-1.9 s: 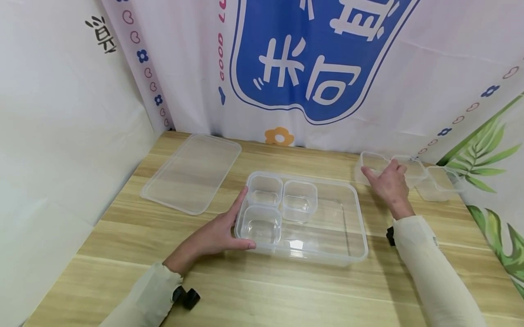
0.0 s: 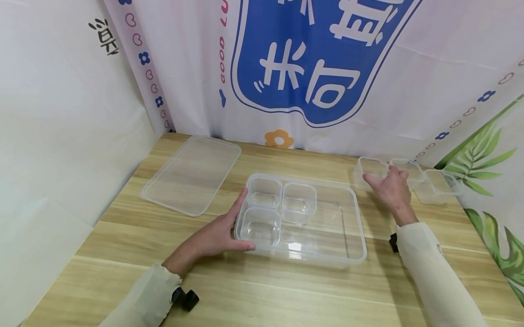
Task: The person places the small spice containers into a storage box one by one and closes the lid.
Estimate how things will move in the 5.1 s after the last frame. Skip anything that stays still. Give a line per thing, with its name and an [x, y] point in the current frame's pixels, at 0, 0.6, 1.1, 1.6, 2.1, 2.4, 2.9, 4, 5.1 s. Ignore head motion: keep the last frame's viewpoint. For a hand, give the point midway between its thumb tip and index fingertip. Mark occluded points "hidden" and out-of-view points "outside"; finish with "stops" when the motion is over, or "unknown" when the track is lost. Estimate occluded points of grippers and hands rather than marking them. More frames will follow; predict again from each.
small clear plastic container: [371, 173] [370, 172] [371, 170] [374, 170] [363, 179] [347, 192] [325, 214] [304, 226] [302, 231]
right hand: [370, 169] [368, 169] [370, 167] [376, 165] [360, 175] [346, 188] [324, 209] [305, 223] [305, 228]

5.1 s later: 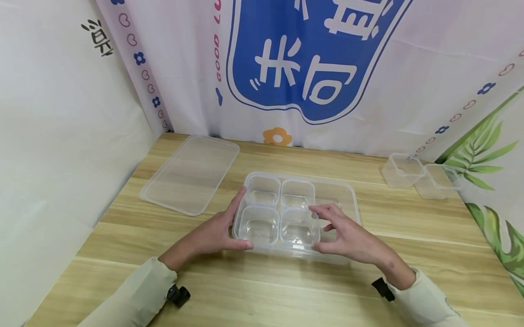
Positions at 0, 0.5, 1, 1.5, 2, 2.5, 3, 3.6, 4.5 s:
right hand: [302, 226] [303, 224] [302, 224] [302, 223] [317, 210] [353, 185] [382, 176] [402, 166] [403, 166]

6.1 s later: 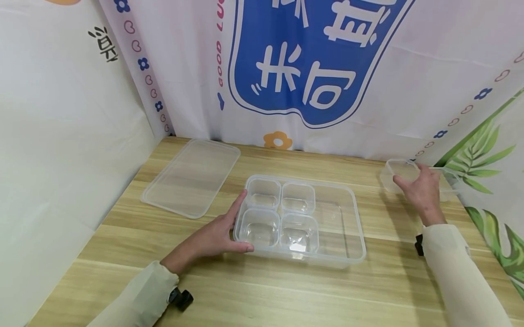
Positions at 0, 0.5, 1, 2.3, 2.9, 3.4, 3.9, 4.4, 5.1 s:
small clear plastic container: [400, 175] [402, 178] [405, 177] [390, 178] [366, 185] [352, 193] [341, 200] [337, 204] [336, 204]
right hand: [399, 169] [402, 172] [407, 172] [392, 174] [368, 183] [354, 190] [343, 197] [337, 201] [336, 200]

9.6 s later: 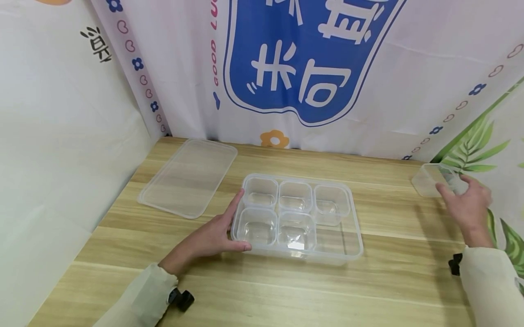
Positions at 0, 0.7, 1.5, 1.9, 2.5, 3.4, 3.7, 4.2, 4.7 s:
right hand: [443, 180] [443, 181] [438, 183] [439, 182] [440, 182] [442, 183] [440, 182] [437, 184] [429, 186]

